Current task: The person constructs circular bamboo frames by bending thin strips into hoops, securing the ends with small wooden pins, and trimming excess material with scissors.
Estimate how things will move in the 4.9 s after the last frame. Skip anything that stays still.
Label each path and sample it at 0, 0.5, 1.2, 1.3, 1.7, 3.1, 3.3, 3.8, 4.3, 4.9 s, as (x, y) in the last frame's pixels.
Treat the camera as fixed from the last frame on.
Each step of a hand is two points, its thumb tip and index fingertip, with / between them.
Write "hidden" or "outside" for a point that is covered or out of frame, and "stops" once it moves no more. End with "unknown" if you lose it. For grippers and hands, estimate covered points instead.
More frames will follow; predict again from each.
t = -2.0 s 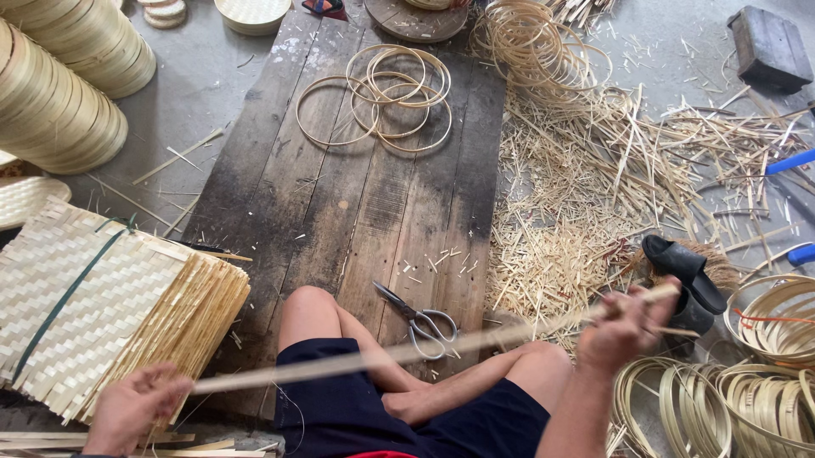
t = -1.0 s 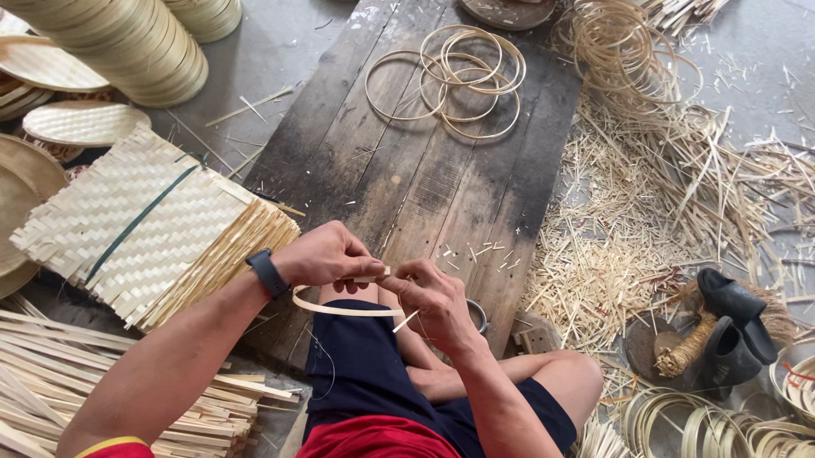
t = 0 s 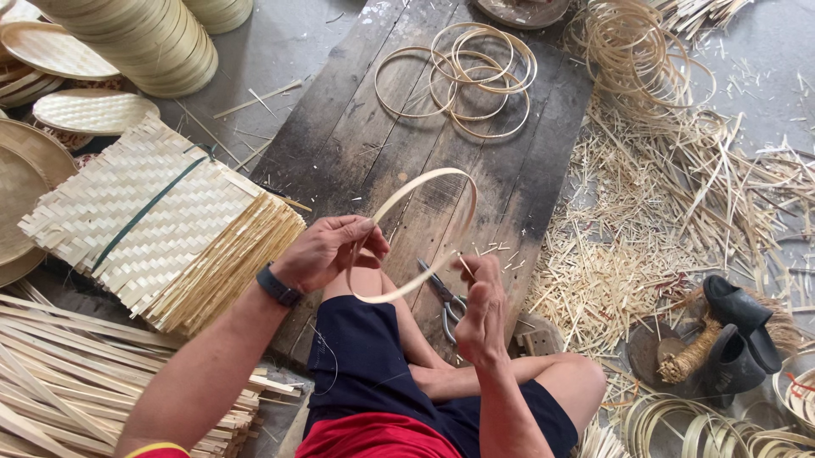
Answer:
bamboo hoop strip: (413, 235) (440, 226) (449, 244) (456, 256) (464, 273) (417, 270) (429, 246) (482, 299) (439, 259) (407, 360)
thin bamboo binding sliver: (463, 263) (429, 268) (428, 278) (429, 281) (431, 275) (433, 308) (428, 301) (424, 298) (420, 295) hidden
left hand: (366, 222)/(379, 237) (409, 266)/(418, 269) (412, 275)/(421, 280) (416, 281)/(422, 290) (422, 294)/(430, 295) (426, 311)/(428, 309) (422, 296)/(425, 306) (431, 328)/(438, 334) (406, 293)/(411, 277) (372, 303)/(375, 303)
right hand: (471, 276)/(457, 268) (436, 274)/(436, 275) (434, 287)/(433, 292) (433, 285)/(433, 286) (436, 277)/(443, 270) (431, 307)/(433, 296) (440, 314)/(435, 315) (443, 290)/(432, 302) (419, 301)/(416, 299) (387, 303)/(388, 299)

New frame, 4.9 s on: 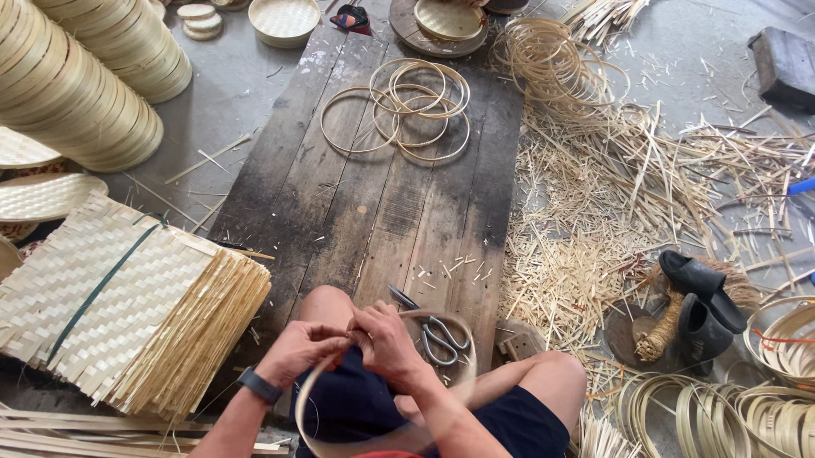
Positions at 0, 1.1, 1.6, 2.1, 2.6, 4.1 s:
bamboo hoop strip: (385, 388) (306, 351) (307, 358) (336, 379) (405, 357) (366, 325)
left hand: (341, 338)/(345, 338) (369, 313)/(378, 314) (368, 299)/(380, 322) (369, 308)/(384, 317) (358, 287)/(355, 288) (364, 341)/(369, 318)
right hand: (354, 334)/(355, 331) (385, 318)/(381, 317) (383, 317)/(383, 318) (381, 326)/(388, 321) (439, 304)/(432, 306) (384, 330)/(390, 350)

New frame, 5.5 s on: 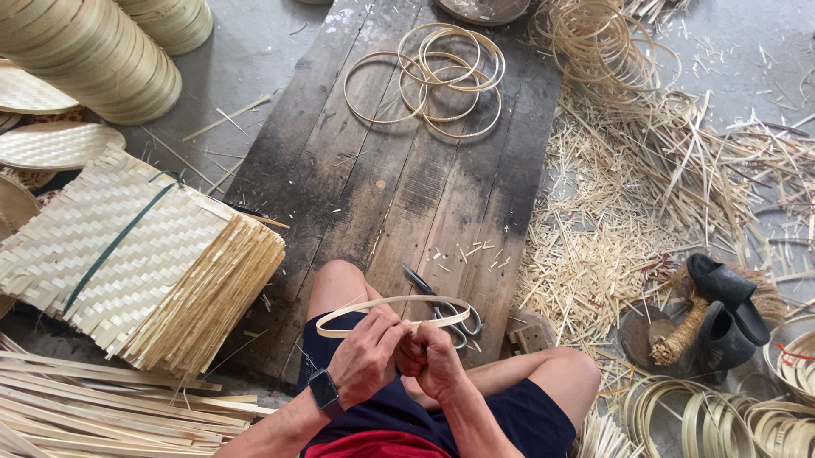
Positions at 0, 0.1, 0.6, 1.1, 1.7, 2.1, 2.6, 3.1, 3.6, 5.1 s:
bamboo hoop strip: (393, 316) (393, 315) (392, 262) (361, 259) (374, 223) (402, 239) (393, 255) (395, 305) (397, 334) (409, 327)
metal scissors: (444, 309) (444, 309) (446, 310) (444, 312) (439, 328) (429, 330) (452, 318) (451, 302) stops
left hand: (394, 347)/(406, 319) (395, 349)/(406, 322) (361, 281)/(360, 269) (322, 272)/(327, 271) (361, 264)/(366, 252) (378, 271)/(384, 257) (366, 267)/(374, 258) (340, 258)/(354, 255) (362, 258)/(375, 260) (359, 250)/(364, 270)
right hand: (414, 334)/(424, 351) (412, 338)/(422, 356) (453, 317)/(454, 322) (457, 337)/(464, 318) (423, 342)/(445, 329) (418, 344)/(441, 332) (431, 324)/(454, 332) (481, 305)/(482, 306) (431, 298)/(444, 260) (484, 273)/(466, 290)

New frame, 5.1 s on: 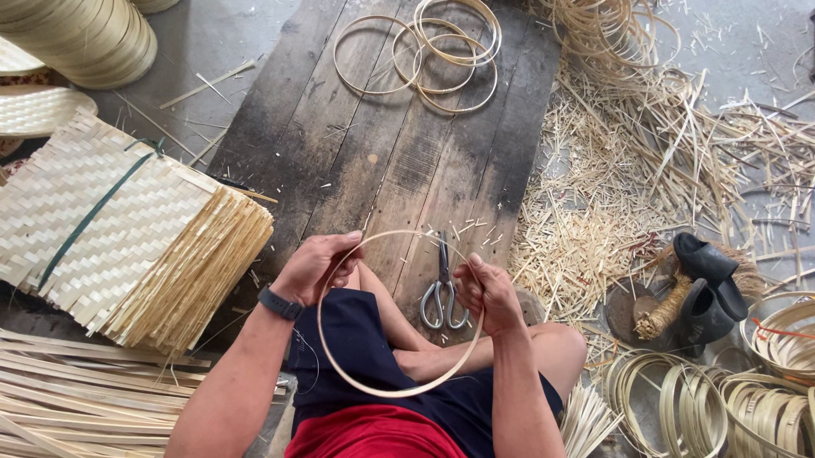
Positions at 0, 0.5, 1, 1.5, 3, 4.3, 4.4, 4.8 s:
bamboo hoop strip: (401, 313) (409, 276) (389, 245) (387, 240) hidden hidden hidden hidden
bamboo hoop strip: hidden hidden hidden hidden hidden (475, 325) (462, 340) (392, 321)
left hand: (350, 234)/(355, 255) (330, 224)/(348, 248) (298, 212)/(316, 234) (287, 228)/(305, 252) (219, 406)/(213, 404) (312, 342)/(310, 352) (271, 356)/(268, 363) (159, 298)/(149, 288)
right hand: (479, 259)/(459, 275) (491, 243)/(470, 255) (481, 251)/(457, 260) (475, 260)/(452, 262) (395, 301)/(386, 308) (723, 318)/(713, 312) (743, 333)/(740, 327) (651, 263)/(656, 252)

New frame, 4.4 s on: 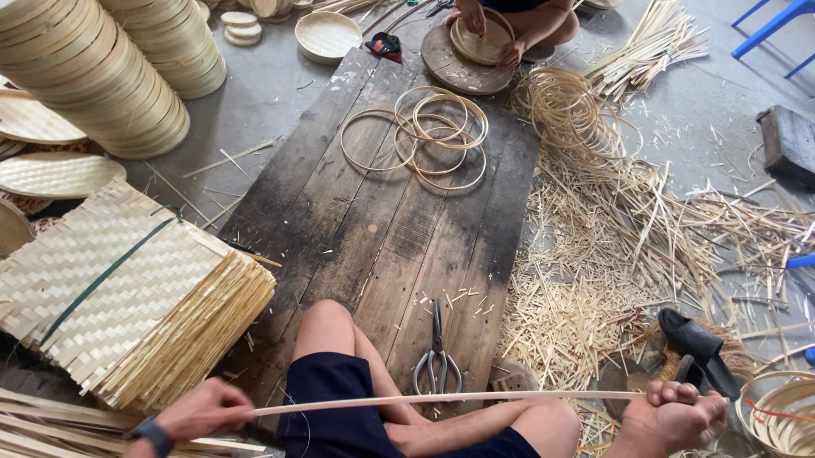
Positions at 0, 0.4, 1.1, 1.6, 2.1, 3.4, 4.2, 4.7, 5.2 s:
bamboo hoop strip: (446, 398) (377, 372) (324, 332) (319, 337) (326, 340) hidden hidden (397, 310) (389, 317)
thin bamboo binding sliver: hidden hidden hidden hidden hidden hidden (708, 422) (553, 347) (556, 424)
left hand: (252, 410)/(248, 419) (153, 343)/(145, 332) (342, 296)/(337, 310) (346, 310)/(343, 316) (341, 327)/(334, 347) unknown
right hand: (713, 397)/(711, 391) (616, 322)/(620, 312) (372, 318)/(350, 308) (360, 316)/(356, 308) (365, 331)/(361, 318) (617, 419)/(603, 418) (762, 393)/(757, 390) (560, 316)/(555, 305) (580, 359)/(577, 352)

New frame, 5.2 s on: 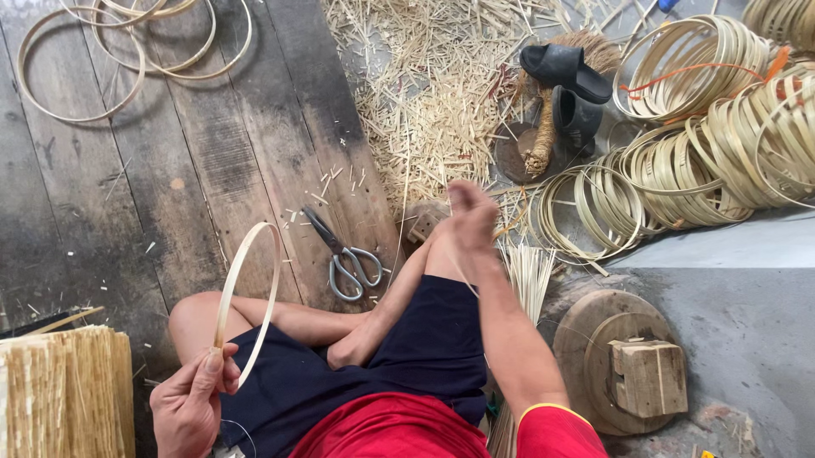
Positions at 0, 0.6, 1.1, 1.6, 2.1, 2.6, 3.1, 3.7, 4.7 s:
bamboo hoop strip: (248, 305) (251, 305) (239, 297) (255, 279) (311, 289) (259, 308) (344, 281) (268, 286) (263, 272)
thin bamboo binding sliver: (461, 265) (403, 216) (302, 271) (309, 276) (345, 262) (265, 303) (396, 263) (380, 265) (381, 267)
left hand: (212, 359)/(228, 348) (217, 373)/(235, 359) (213, 356)/(235, 342) (264, 345)/(276, 326) (296, 344)/(313, 343) (303, 327)/(305, 320) (324, 338)/(338, 337) (292, 319)/(297, 311) (278, 298)/(283, 294)
right hand: (450, 193)/(445, 188) (391, 264)/(388, 266) (331, 287)/(326, 273) (307, 328)/(311, 325) (280, 309)/(286, 305) (287, 327)/(288, 311) (300, 290)/(302, 300) (277, 345)/(272, 334) (266, 364)/(269, 356)

